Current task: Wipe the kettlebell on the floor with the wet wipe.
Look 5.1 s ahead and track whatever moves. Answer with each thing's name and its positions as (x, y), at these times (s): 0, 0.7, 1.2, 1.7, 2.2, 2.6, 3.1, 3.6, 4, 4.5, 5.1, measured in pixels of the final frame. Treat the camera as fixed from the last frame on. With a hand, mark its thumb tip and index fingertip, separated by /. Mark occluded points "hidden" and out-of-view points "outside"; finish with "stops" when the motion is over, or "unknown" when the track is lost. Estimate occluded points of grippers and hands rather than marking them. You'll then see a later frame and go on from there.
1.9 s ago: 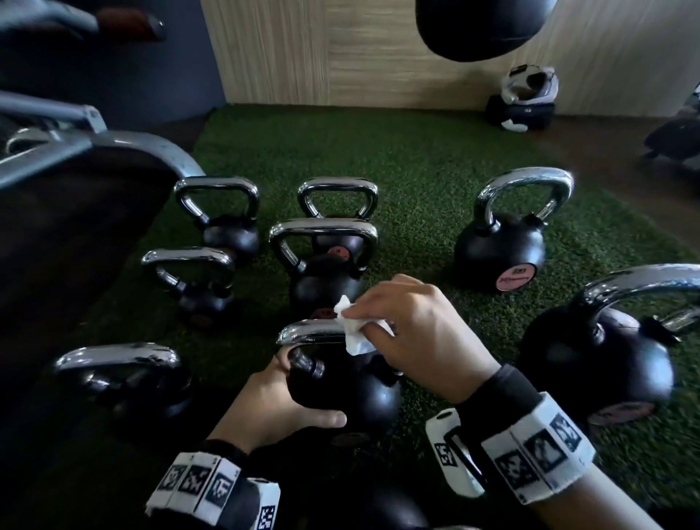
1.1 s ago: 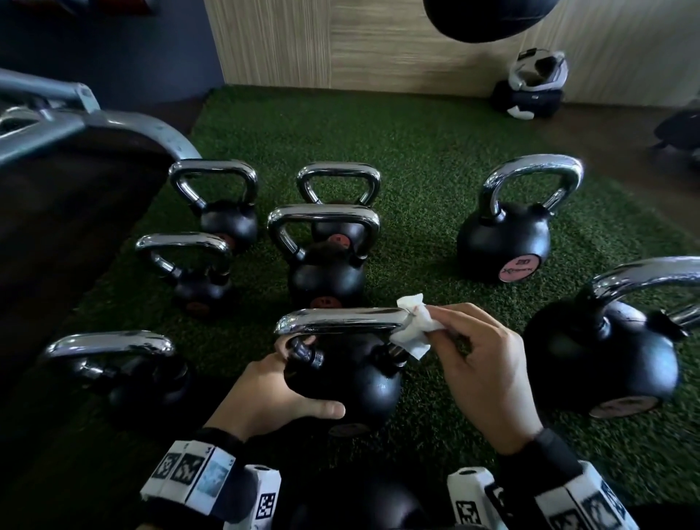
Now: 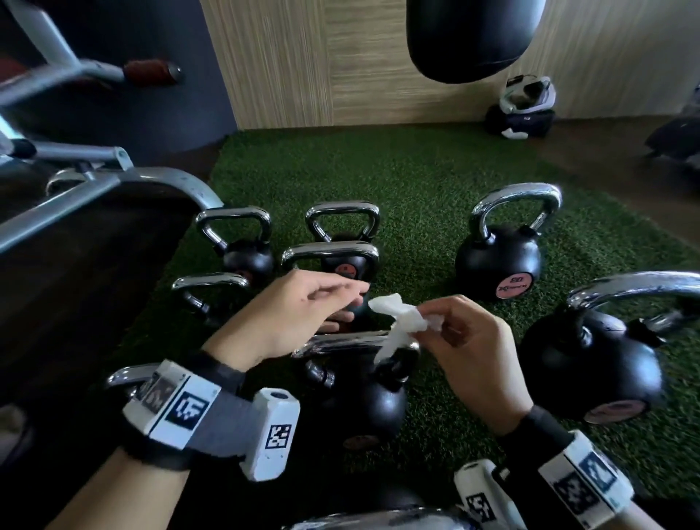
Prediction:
white wet wipe: (400, 322) (361, 303) (353, 327) (303, 337) (295, 378) (300, 390) (329, 325) (331, 308) (332, 318) (337, 346) (332, 408)
black kettlebell with chrome handle: (359, 391) (359, 391) (359, 391) (359, 391) (359, 391) (358, 385) (345, 377) stops
left hand: (352, 289)/(369, 285) (350, 300)/(356, 281) (352, 334)/(360, 315) (295, 353)/(292, 334) (297, 384)/(298, 371) (311, 376)/(305, 391) (329, 326)/(316, 345) (330, 311)/(335, 307) (324, 325)/(331, 309) (326, 358)/(332, 342) (336, 416)/(329, 409)
right hand: (412, 333)/(415, 320) (428, 321)/(411, 297) (386, 380)/(389, 362) (390, 382)/(390, 366) (392, 383)/(391, 367) (388, 383)/(392, 368) (378, 414)/(364, 392) (359, 385)/(360, 343) stops

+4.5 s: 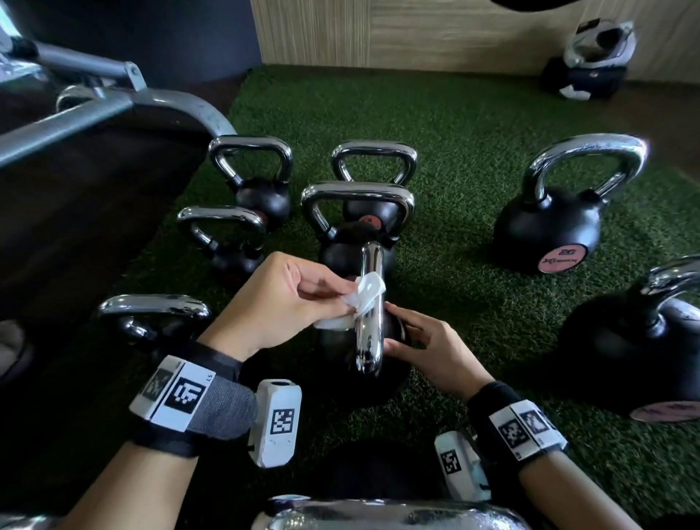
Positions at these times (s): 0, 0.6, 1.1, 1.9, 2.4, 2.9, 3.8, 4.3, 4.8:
white wet wipe: (360, 298) (349, 368) (337, 329) (383, 257) (385, 281) (382, 254) (352, 303) (368, 308) (363, 351)
black kettlebell with chrome handle: (366, 333) (370, 331) (365, 338) (365, 338) (367, 332) (369, 328) (359, 319) (359, 321) (359, 335)
left hand: (345, 310)/(355, 293) (351, 377)/(345, 368) (335, 341)/(339, 319) (338, 264)/(355, 260) (392, 391)/(361, 294) (387, 381)/(373, 295) (364, 351)/(371, 309) (370, 361)/(374, 319) (365, 389)/(365, 330)
right hand: (380, 346)/(382, 303) (384, 349)/(383, 304) (396, 326)/(393, 300) (389, 264)/(392, 239) (380, 286)/(382, 275) (383, 253)/(379, 237) (354, 296)/(355, 286) (369, 308)/(355, 296) (360, 344)/(347, 345)

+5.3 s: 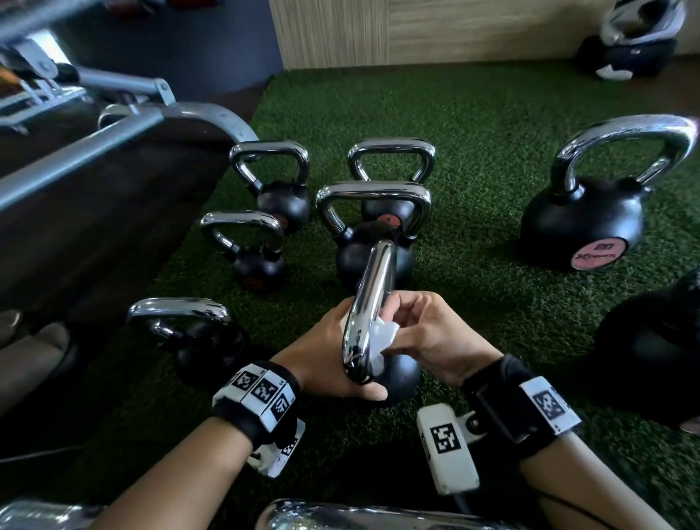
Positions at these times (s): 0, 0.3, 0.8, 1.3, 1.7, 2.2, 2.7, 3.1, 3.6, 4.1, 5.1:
white wet wipe: (381, 339) (387, 294) (363, 273) (387, 281) (405, 288) (427, 296) (442, 342) (545, 340) outside outside outside
black kettlebell with chrome handle: (375, 339) (376, 335) (379, 333) (379, 336) (377, 338) (376, 330) (372, 339) (360, 343) stops
left hand: (388, 397)/(383, 319) (385, 393)/(388, 288) (381, 389)/(365, 294) (389, 395)/(374, 299) (366, 309)/(353, 272) (343, 340)/(382, 262) (315, 311)/(384, 257) (297, 353)/(326, 304) (259, 508)/(318, 478) outside outside
right hand: (372, 347)/(382, 327) (366, 307)/(390, 295) (391, 279)/(397, 278) (386, 304)/(399, 293) (399, 288)/(392, 286) (382, 314)/(392, 283) (411, 346)/(414, 302) (541, 349)/(506, 309) outside/(544, 496) outside outside

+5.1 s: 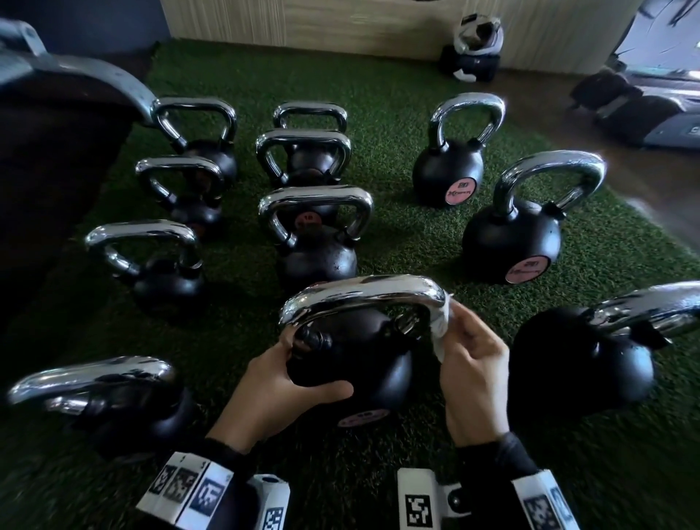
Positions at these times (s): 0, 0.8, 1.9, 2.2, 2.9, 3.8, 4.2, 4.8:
white wet wipe: (440, 322) (365, 400) (374, 289) (339, 289) (285, 342) (316, 297) (329, 301) (332, 268)
left hand: (353, 392)/(327, 345) (370, 387)/(393, 410) (382, 322)/(397, 282) (323, 302)/(334, 267) (276, 351)/(283, 324) (322, 293)/(319, 292) (330, 307)/(328, 319) (330, 267)/(338, 252)
right hand: (440, 317)/(434, 299) (377, 409)/(375, 395) (385, 332)/(390, 321) (383, 331)/(390, 323) (383, 332)/(390, 322) (389, 418)/(395, 396) (356, 339)/(358, 307) (357, 336)/(360, 307)

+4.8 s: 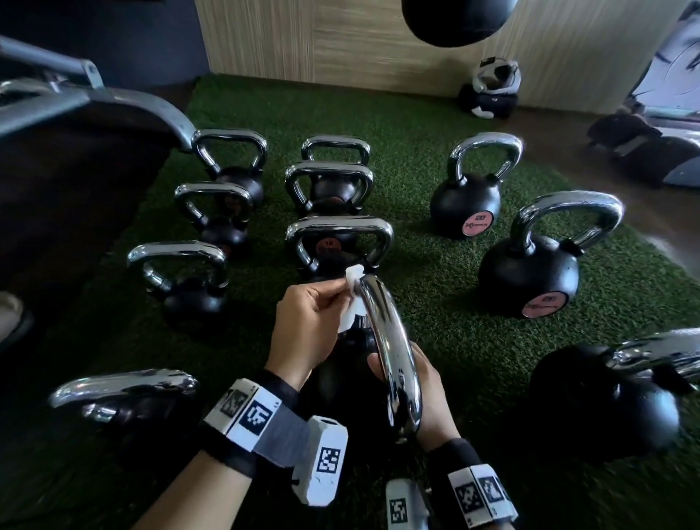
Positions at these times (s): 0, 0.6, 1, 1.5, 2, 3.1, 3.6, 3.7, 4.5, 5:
white wet wipe: (353, 295) (387, 346) (389, 401) (376, 415) (349, 359) (440, 341) (422, 338) (407, 325) (399, 291) (378, 349)
left hand: (351, 293)/(359, 280) (386, 363)/(379, 335) (388, 426)/(394, 390) (371, 440)/(380, 407) (345, 364)/(351, 341) (425, 435)/(354, 340) (370, 444)/(376, 332) (364, 450)/(374, 337) unknown
right hand: (374, 363)/(377, 334) (381, 360)/(376, 348) (376, 363)/(382, 357) (375, 363)/(382, 351) (429, 316)/(423, 304) (440, 352)/(446, 332) (430, 340)/(432, 329) (410, 331)/(416, 314) (409, 305)/(406, 284) (395, 371)/(393, 340)

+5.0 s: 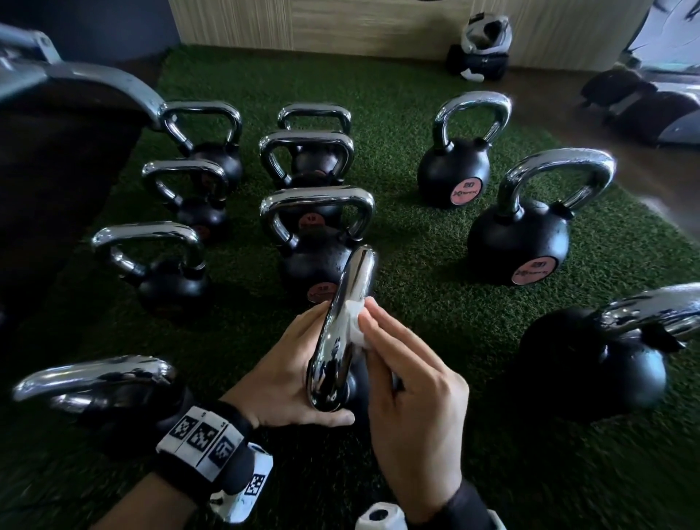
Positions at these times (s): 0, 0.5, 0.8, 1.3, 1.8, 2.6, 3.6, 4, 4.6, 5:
white wet wipe: (355, 322) (343, 403) (343, 409) (352, 395) (358, 369) hidden (398, 295) (383, 290) (415, 325) (435, 339)
black kettlebell with chrome handle: (345, 350) (349, 347) (350, 345) (345, 348) (345, 347) (348, 347) (346, 355) (353, 339) (343, 343) (333, 333)
left hand: (362, 415)/(356, 299) (362, 414)/(349, 306) (357, 409)/(354, 316) (349, 437)/(347, 310) (362, 432)/(358, 314) (353, 434)/(350, 304) (367, 331)/(343, 260) (363, 381)/(368, 297) (296, 340)/(386, 266) (328, 303)/(367, 237)
right hand: (374, 344)/(369, 312) (346, 407)/(349, 391) (351, 408)/(346, 393) (346, 372)/(326, 369) (356, 353)/(337, 349) (355, 299)/(372, 292) (399, 297)/(401, 285) (349, 309)/(348, 292) (374, 317)/(394, 312) (409, 341)/(415, 327)

